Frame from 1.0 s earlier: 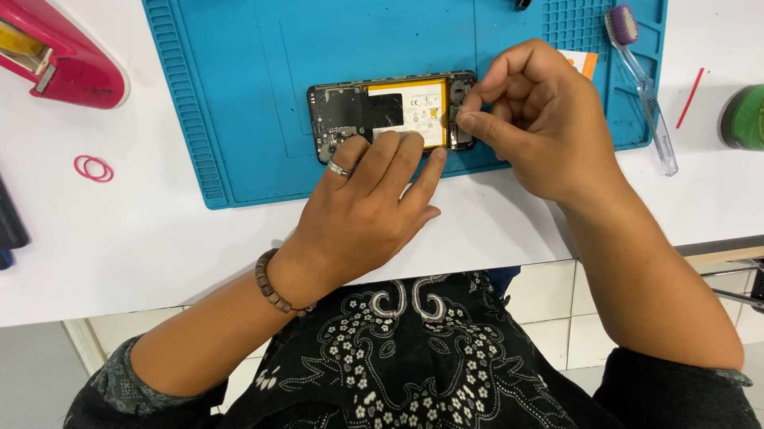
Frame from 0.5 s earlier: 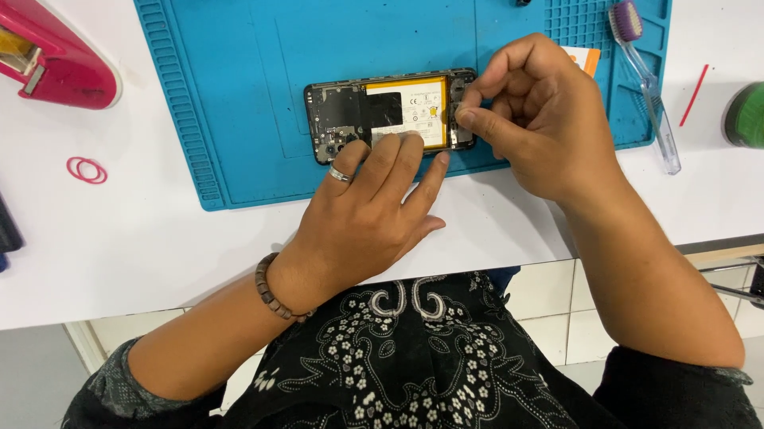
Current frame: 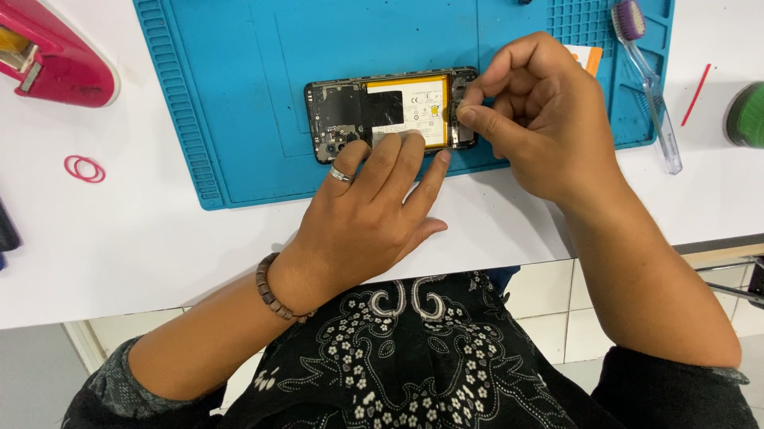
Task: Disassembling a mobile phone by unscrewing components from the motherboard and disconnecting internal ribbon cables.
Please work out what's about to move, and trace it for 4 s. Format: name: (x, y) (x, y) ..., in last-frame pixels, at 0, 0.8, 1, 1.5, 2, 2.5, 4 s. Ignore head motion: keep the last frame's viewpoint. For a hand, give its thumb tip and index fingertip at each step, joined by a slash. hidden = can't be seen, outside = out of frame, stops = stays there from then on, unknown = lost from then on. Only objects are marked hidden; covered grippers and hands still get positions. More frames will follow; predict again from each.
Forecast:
left hand: (446, 223)/(441, 156) (449, 228)/(445, 143) (449, 227)/(444, 144) (449, 224)/(442, 141) (449, 223)/(444, 140) (451, 222)/(445, 143) (435, 182)/(433, 135)
right hand: (464, 108)/(491, 83) (461, 108)/(491, 80) (456, 109)/(485, 67) (465, 108)/(449, 87) (465, 100)/(464, 104) (460, 98)/(466, 104) (474, 93)/(469, 65)

